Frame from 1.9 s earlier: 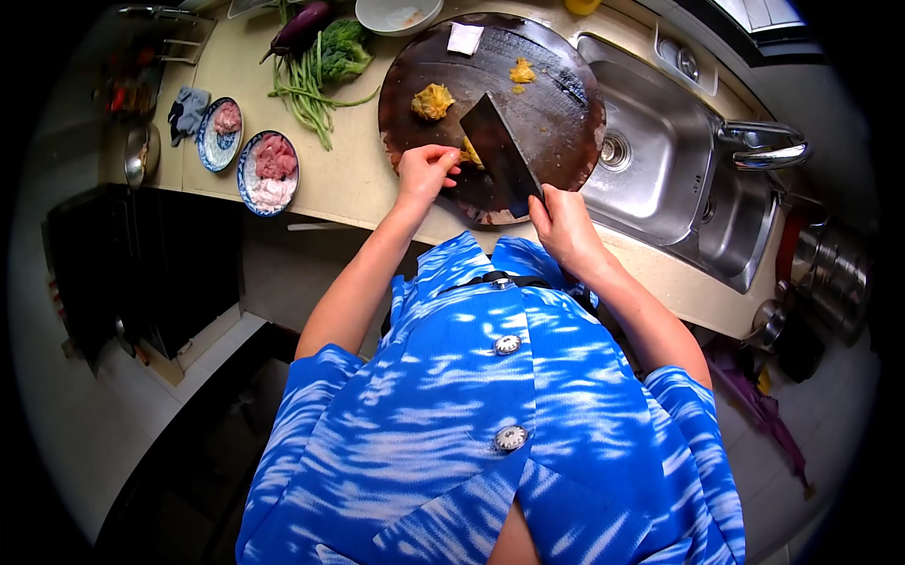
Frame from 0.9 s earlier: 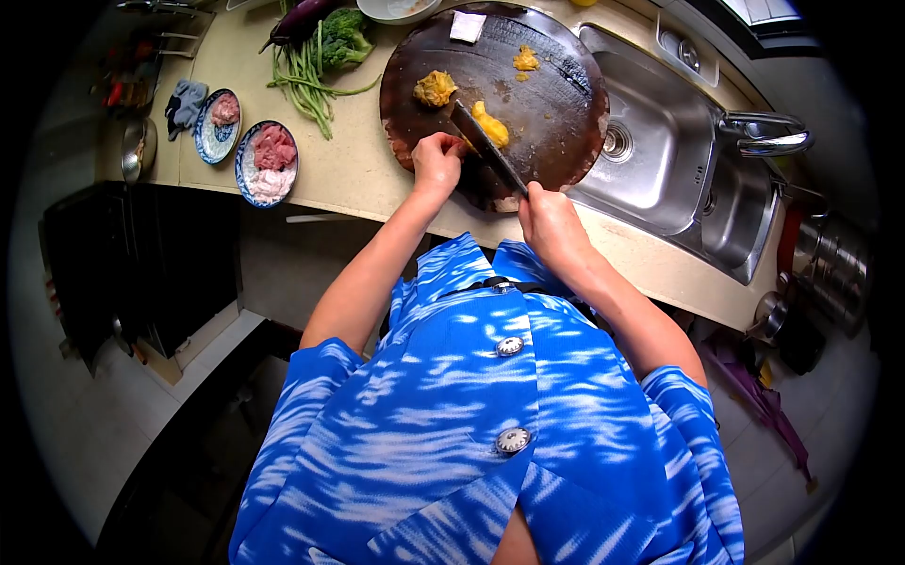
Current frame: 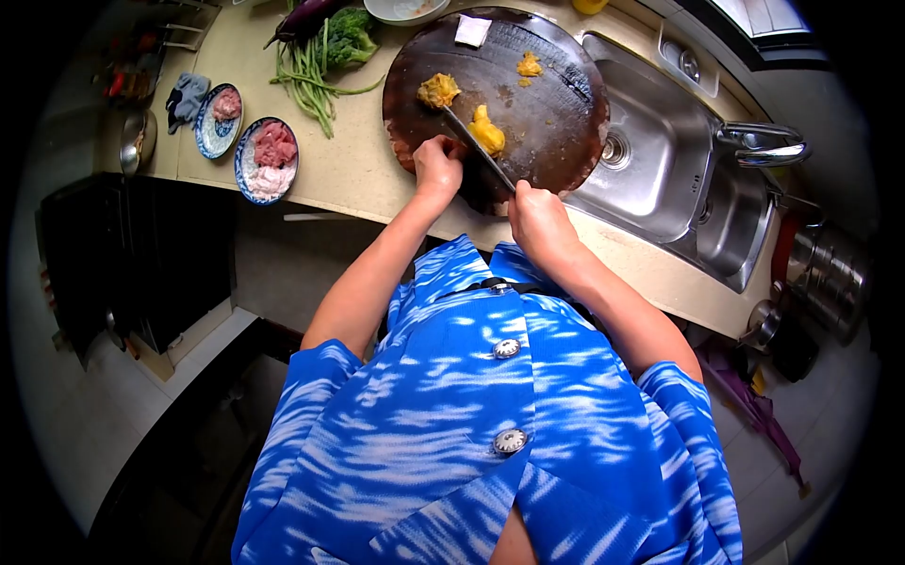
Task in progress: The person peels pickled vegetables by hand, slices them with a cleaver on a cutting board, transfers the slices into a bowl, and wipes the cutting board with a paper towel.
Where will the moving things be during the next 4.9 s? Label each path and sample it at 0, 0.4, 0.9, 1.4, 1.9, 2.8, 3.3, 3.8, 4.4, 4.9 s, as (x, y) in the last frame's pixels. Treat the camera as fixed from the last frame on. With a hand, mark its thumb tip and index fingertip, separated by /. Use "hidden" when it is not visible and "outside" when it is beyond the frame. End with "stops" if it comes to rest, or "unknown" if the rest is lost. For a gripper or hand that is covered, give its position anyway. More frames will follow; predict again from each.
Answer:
cleaver: (478, 148) (461, 131) (455, 130) (576, 138) (587, 146) (559, 143) (558, 142) (557, 142) (554, 136) (569, 140)
yellow pickled vegetable chunk: (486, 133) (483, 132) (475, 123) (487, 132) (491, 133) (472, 135) (480, 140) (490, 137) (507, 139) (509, 135)
left hand: (455, 150)/(456, 150) (455, 149)/(455, 146) (450, 154)/(448, 155) (508, 79)/(511, 74) (486, 156)/(499, 124) (474, 149)/(469, 125) (476, 159)/(475, 145) (476, 150)/(478, 142) (503, 154)/(493, 125) (507, 155)/(501, 114)
right hand: (516, 204)/(522, 205) (502, 188)/(504, 188) (496, 186)/(500, 183) (585, 178)/(581, 200) (594, 182)/(592, 204) (574, 189)/(574, 204) (575, 188)/(579, 202) (576, 185)/(578, 196) (575, 182)/(577, 191) (584, 187)/(585, 199)

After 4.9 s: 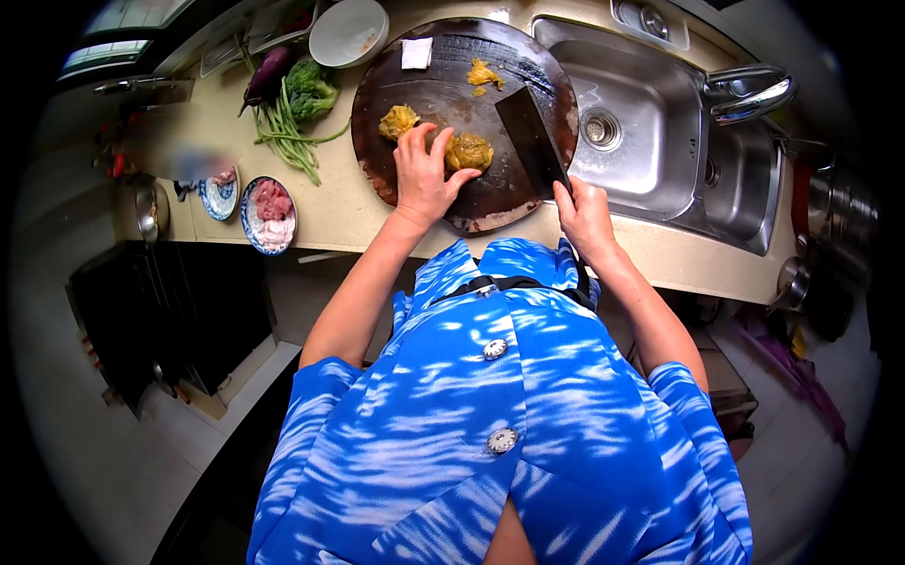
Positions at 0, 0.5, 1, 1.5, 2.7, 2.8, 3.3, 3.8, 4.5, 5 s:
cleaver: (532, 140) (529, 141) (530, 142) (525, 141) (449, 133) (451, 133) (470, 155) (461, 131) (460, 152) (457, 113)
left hand: (474, 170)/(456, 133) (490, 163)/(488, 157) (481, 152)/(480, 149) (459, 156)/(457, 151) (468, 166)/(471, 156) (468, 166)/(471, 155) (466, 165)/(470, 148) (469, 166)/(472, 153) (465, 168)/(470, 149) (464, 169)/(466, 156)
right hand: (556, 185)/(562, 196) (553, 183)/(559, 194) (555, 182)/(559, 192) (552, 188)/(557, 195) (510, 163)/(510, 158) (515, 170)/(515, 164) (535, 195)/(535, 191) (502, 163)/(516, 161) (526, 188)/(526, 182) (501, 150)/(515, 153)

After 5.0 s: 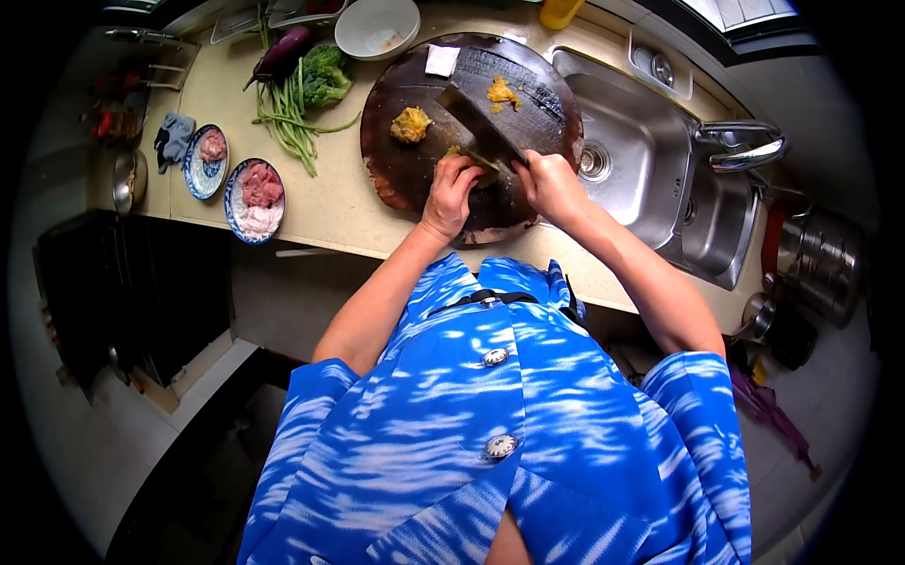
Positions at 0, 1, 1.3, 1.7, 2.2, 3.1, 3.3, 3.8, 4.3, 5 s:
cleaver: (479, 126) (465, 145) (472, 106) (489, 174) (463, 146) (480, 163) (469, 160) (479, 129) (492, 134) (483, 157)
yellow pickled vegetable chunk: (481, 165) (480, 170) (479, 172) (478, 168) (478, 173) (478, 180) (479, 181) (478, 179) (445, 177) (443, 179)
left hand: (473, 181)/(479, 169) (470, 180)/(477, 173) (468, 183)/(476, 171) (468, 181)/(474, 173) (468, 182)/(476, 174) (464, 180)/(470, 176) (466, 180)/(473, 177) (463, 184)/(470, 168) (439, 172)/(432, 176) (430, 175)/(428, 173)
right hand: (516, 168)/(528, 173) (506, 180)/(511, 182) (508, 155)/(516, 160) (533, 214)/(544, 217) (504, 182)/(515, 189) (523, 203)/(535, 210) (516, 198)/(522, 203) (506, 168)/(511, 171) (514, 174)/(525, 187) (510, 197)/(517, 206)

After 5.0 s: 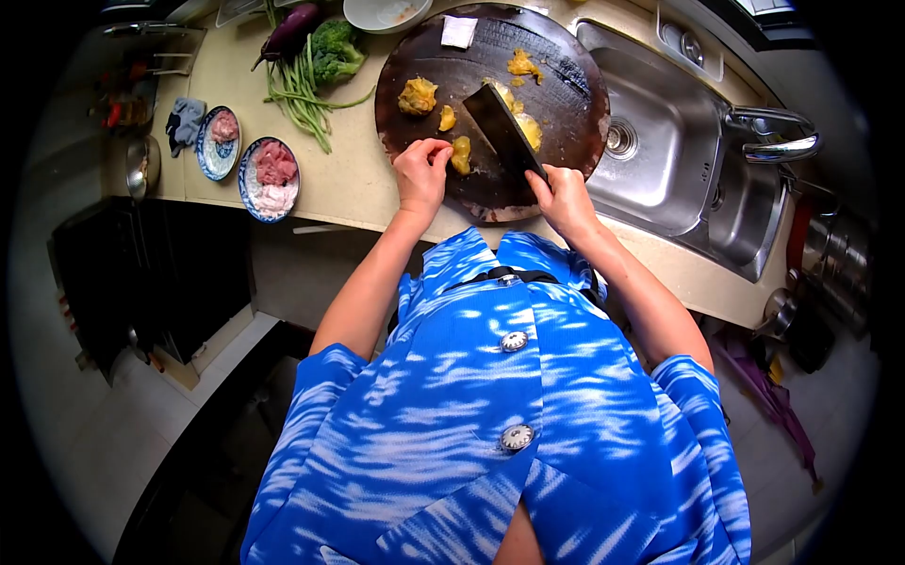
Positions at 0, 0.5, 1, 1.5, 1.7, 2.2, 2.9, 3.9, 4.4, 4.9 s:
cleaver: (502, 131) (503, 129) (501, 129) (503, 128) (502, 129) (504, 129) (506, 130) (496, 143) (501, 170) (504, 172)
yellow pickled vegetable chunk: (461, 154) (461, 155) (464, 158) (466, 155) (463, 159) (461, 156) (467, 168) (483, 146) stops
left hand: (447, 150)/(446, 148) (443, 145)/(445, 142) (448, 151)/(463, 136) (446, 154)/(463, 138) (456, 148)/(465, 136) (471, 171)/(452, 152) (472, 172)/(463, 160) (477, 164)/(478, 152) (467, 159)/(474, 149) (466, 156)/(471, 148)

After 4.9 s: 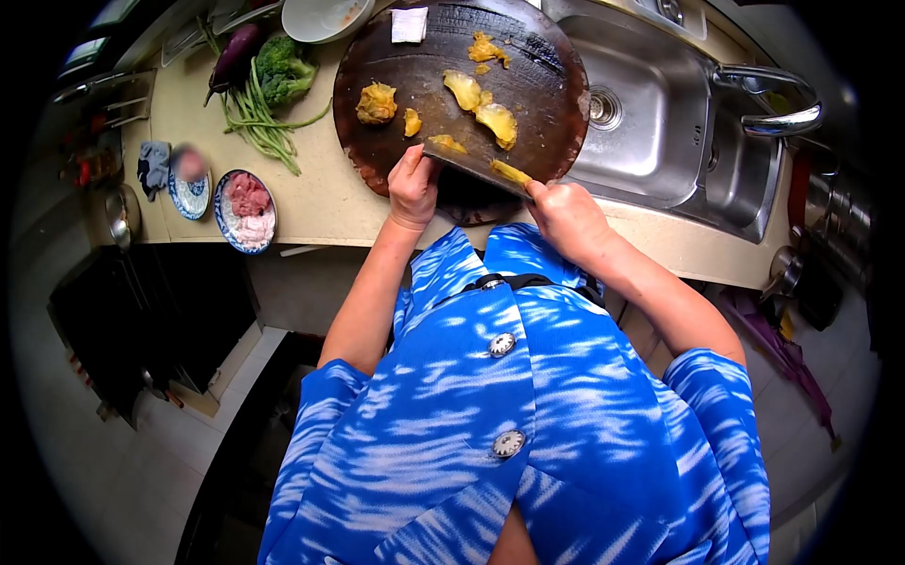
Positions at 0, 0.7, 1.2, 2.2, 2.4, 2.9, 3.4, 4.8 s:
cleaver: (477, 169) (443, 154) (439, 148) (473, 124) (491, 112) (529, 94) (504, 155) (489, 149)
yellow pickled vegetable chunk: (447, 145) (447, 139) (443, 140) (433, 157) (431, 162) stops
left hand: (435, 158)/(438, 150) (433, 157)/(440, 143) (437, 156)/(444, 145) (415, 169)/(424, 159) (412, 175)/(421, 165) (443, 115)/(440, 110) (451, 57)/(440, 54) (392, 118)/(390, 106)
right hand: (534, 205)/(533, 192) (515, 192)/(516, 189) (514, 180)/(512, 179) (512, 165)/(526, 172) (520, 161)/(540, 177) (553, 147)/(562, 169) (575, 183)/(568, 162) (531, 198)/(540, 200)

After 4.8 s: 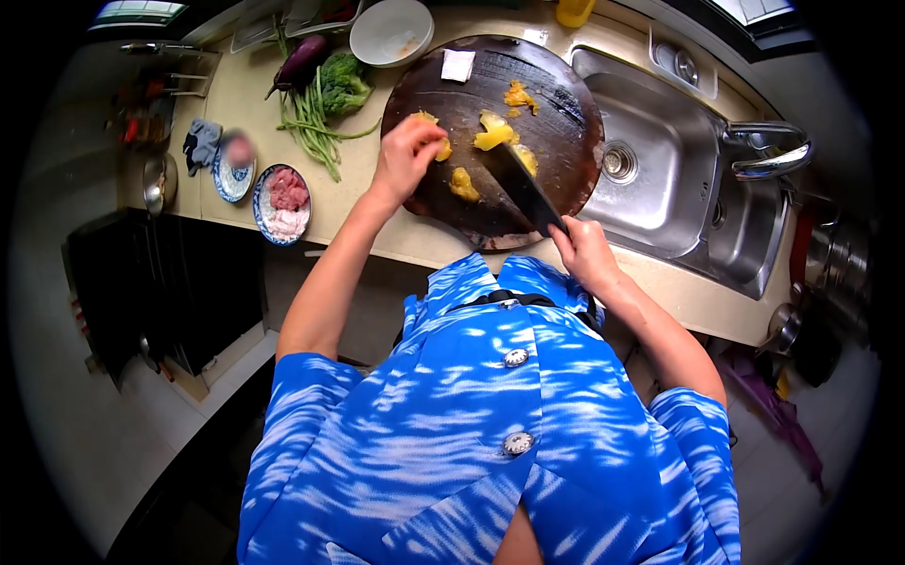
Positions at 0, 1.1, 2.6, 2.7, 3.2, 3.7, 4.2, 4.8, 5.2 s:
cleaver: (518, 184) (503, 178) (487, 157) (488, 158) (481, 163) (456, 140) (503, 111) (525, 152) (517, 173)
yellow pickled vegetable chunk: (462, 184) (486, 176) hidden (476, 177) (472, 174) (467, 172) (463, 169) (459, 155) hidden
left hand: (438, 143)/(438, 132) (482, 185)/(491, 177) (475, 186)/(483, 179) (472, 187)/(479, 181) (471, 184)/(479, 179) (465, 178)/(476, 170) (468, 171)/(465, 163) (467, 160)/(462, 155) (425, 129)/(420, 127)
right hand: (549, 230)/(557, 234) (548, 222)/(558, 223) (522, 196)/(534, 204) (521, 196)/(536, 202) (514, 206)/(529, 212) (499, 190)/(499, 189) (526, 153)/(536, 163) (547, 193)/(557, 207) (541, 208)/(553, 221)

